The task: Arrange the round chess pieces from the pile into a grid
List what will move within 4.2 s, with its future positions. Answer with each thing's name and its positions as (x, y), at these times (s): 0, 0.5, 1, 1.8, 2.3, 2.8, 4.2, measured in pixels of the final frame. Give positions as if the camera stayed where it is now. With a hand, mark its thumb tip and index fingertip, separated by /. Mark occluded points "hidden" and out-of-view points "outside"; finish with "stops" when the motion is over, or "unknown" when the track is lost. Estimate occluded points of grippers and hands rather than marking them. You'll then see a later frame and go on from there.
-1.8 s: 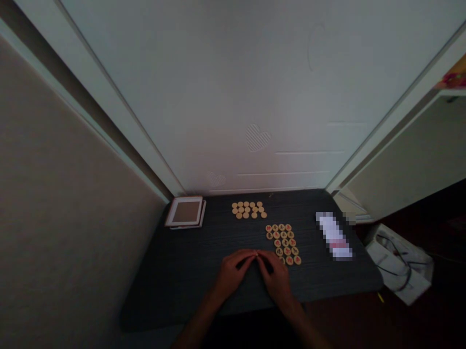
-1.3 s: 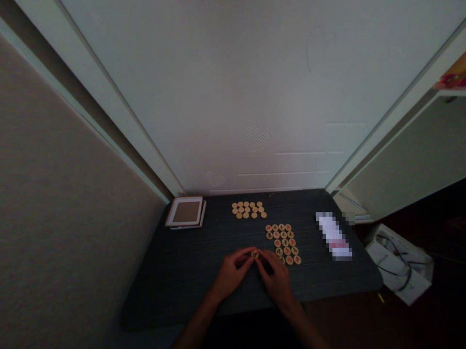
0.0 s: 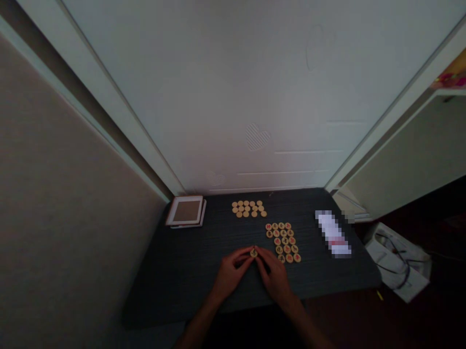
left hand: (254, 260)/(255, 250) (253, 259)/(255, 251) (253, 261)/(255, 253) (255, 259)/(253, 254) (251, 253)/(252, 253) (254, 262)/(254, 252) (256, 266)/(258, 259)

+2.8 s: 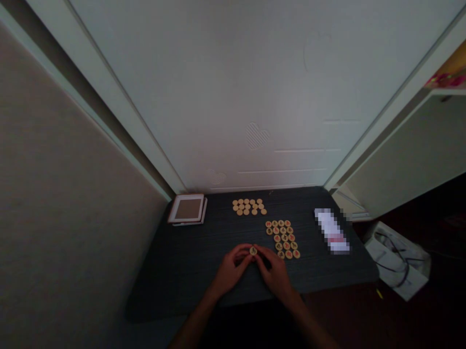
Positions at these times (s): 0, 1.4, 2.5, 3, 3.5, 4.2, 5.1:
round wooden chess piece: (253, 250) (254, 256) (254, 255) (258, 260) (261, 257) (257, 254) (267, 254)
left hand: (253, 257)/(253, 248) (256, 261)/(258, 254) (257, 259)/(255, 254) (259, 258)/(257, 257) (259, 257)/(261, 253) (256, 260)/(258, 252) (268, 260)/(272, 255)
right hand: (257, 258)/(253, 247) (259, 256)/(256, 254) (258, 264)/(253, 253) (258, 267)/(255, 255) (262, 264)/(258, 251) (260, 261)/(256, 249) (284, 255)/(279, 252)

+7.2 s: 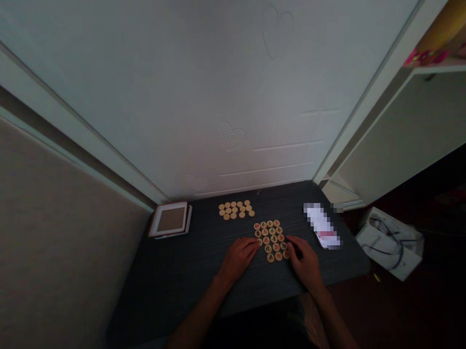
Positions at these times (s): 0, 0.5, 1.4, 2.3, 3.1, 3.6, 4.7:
round wooden chess piece: (221, 207) (221, 207) (221, 207) (216, 211) (245, 262) (246, 266) (247, 269)
left hand: (257, 249)/(262, 247) (257, 249)/(263, 247) (241, 225)/(244, 217) (215, 220)/(218, 211) (245, 267)/(249, 263) (248, 270)/(251, 261) (247, 266)/(250, 263)
right hand: (290, 246)/(288, 238) (290, 247)/(287, 239) (290, 246)/(288, 238) (291, 246)/(288, 239) (285, 259)/(279, 251) (256, 274)/(247, 266) (250, 275)/(247, 264)

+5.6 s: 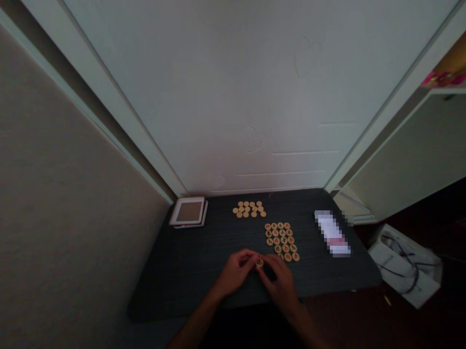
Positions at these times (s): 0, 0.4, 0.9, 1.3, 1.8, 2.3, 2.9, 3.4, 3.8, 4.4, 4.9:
round wooden chess piece: (260, 263) (261, 262) (259, 260) (260, 262) (260, 264) (262, 258) (267, 259) (266, 261) (269, 264) (269, 263) (271, 258)
left hand: (259, 257)/(262, 260) (260, 260)/(263, 258) (261, 261)/(261, 258) (260, 266)/(262, 262) (262, 269)/(264, 263) (265, 261)/(262, 258) (265, 257)/(267, 254) (268, 266)/(268, 259) (270, 270)/(273, 265) (268, 269)/(272, 263) (269, 264)/(275, 262)
right hand: (261, 269)/(259, 258) (263, 268)/(261, 258) (262, 267)/(260, 257) (262, 264)/(260, 261) (265, 264)/(261, 263) (267, 264)/(263, 258) (268, 264)/(265, 254) (271, 270)/(264, 260) (277, 274)/(270, 264) (297, 263)/(291, 256) (301, 254)/(298, 246)

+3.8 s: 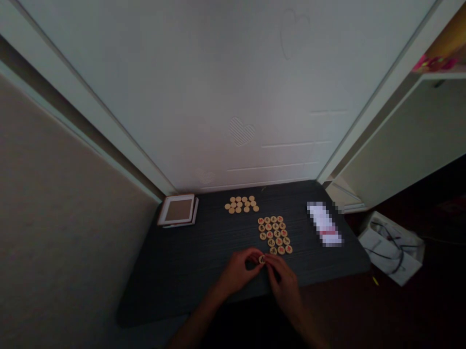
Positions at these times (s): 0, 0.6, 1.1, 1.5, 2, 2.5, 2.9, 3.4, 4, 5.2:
round wooden chess piece: (262, 259) (263, 257) (264, 252) (265, 247) stops
round wooden chess piece: (227, 207) (227, 207) (227, 207) (227, 207) (227, 207) (227, 207) (227, 207) (228, 205) (223, 221) hidden
left hand: (263, 264)/(266, 259) (261, 264)/(265, 258) (262, 259)/(269, 256) (262, 255)/(270, 252) (262, 252)/(269, 249) (263, 251)/(269, 249) (245, 226)/(247, 217) (239, 218)/(238, 205) (226, 226)/(228, 220) (258, 270)/(265, 263)
right hand: (270, 268)/(263, 259) (290, 256)/(284, 250) (294, 247)/(291, 239) (294, 247)/(291, 239) (294, 246)/(291, 239) (294, 246)/(291, 240) (294, 246)/(291, 240) (294, 247)/(291, 239) (295, 246)/(292, 239) (263, 265)/(257, 256)

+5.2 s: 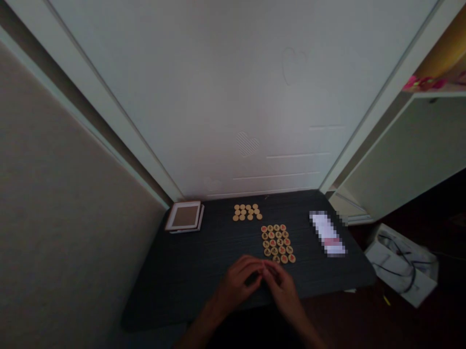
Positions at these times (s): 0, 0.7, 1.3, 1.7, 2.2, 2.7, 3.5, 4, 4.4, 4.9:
round wooden chess piece: hidden (252, 276) (252, 266) stops
left hand: (261, 277)/(268, 270) (248, 281)/(257, 273) (251, 263)/(252, 260) (250, 263)/(253, 257) (250, 265)/(253, 259) (253, 269)/(252, 264) (252, 270)/(251, 266) (250, 267)/(254, 262) stops
right hand: (266, 271)/(260, 263) (257, 272)/(252, 265) (253, 273)/(250, 262) (253, 270)/(250, 259) (253, 272)/(250, 260) (253, 276)/(248, 264) (254, 275)/(250, 263) (254, 274)/(248, 263) stops

